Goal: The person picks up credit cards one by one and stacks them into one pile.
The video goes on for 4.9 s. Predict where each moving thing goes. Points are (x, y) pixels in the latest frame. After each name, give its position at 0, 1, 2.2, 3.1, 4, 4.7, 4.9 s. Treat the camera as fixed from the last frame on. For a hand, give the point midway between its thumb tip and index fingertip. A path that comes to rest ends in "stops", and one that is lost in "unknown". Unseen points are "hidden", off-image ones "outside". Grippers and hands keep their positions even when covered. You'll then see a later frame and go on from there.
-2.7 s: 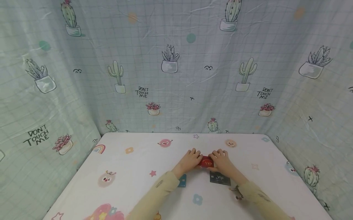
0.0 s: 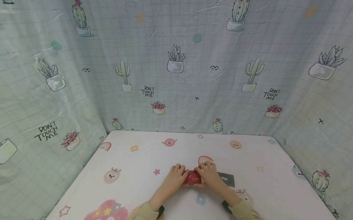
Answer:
red VIP card: (192, 177) (186, 176) (180, 177) stops
left hand: (188, 179) (178, 177) (171, 179) stops
right hand: (194, 178) (187, 177) (185, 179) (185, 180) stops

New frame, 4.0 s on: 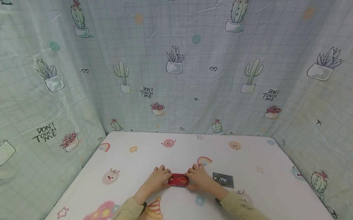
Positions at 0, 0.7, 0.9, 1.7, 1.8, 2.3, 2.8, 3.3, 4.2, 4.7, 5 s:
left hand: (171, 181) (170, 182) (170, 181) (176, 183) (177, 183) (185, 187) (194, 186) (207, 183) (215, 179) stops
right hand: (184, 182) (184, 183) (185, 183) (192, 184) (194, 184) (199, 186) (209, 187) (216, 186) (225, 182) stops

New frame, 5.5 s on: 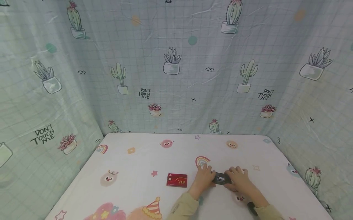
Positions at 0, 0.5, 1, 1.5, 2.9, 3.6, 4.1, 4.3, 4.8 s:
black VIP card: (221, 178) (220, 179) (220, 178) (219, 178) (210, 181) (204, 181) (198, 180) (195, 179) (190, 179)
left hand: (214, 180) (214, 179) (215, 180) (214, 179) (206, 183) (200, 185) (193, 183) (190, 182) (184, 183)
right hand: (224, 180) (223, 181) (223, 180) (221, 179) (213, 183) (206, 184) (200, 183) (197, 182) (192, 183)

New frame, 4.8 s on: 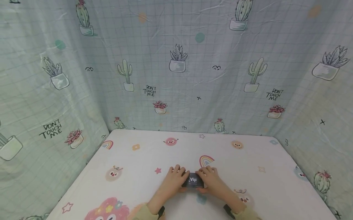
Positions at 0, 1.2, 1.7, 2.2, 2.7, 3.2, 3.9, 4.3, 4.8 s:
black VIP card: (193, 180) (180, 180) (179, 177) (177, 176) (178, 177) stops
left hand: (187, 182) (173, 180) (170, 178) (169, 178) (171, 178) stops
right hand: (195, 182) (184, 182) (182, 179) (180, 178) (182, 179) (183, 180) stops

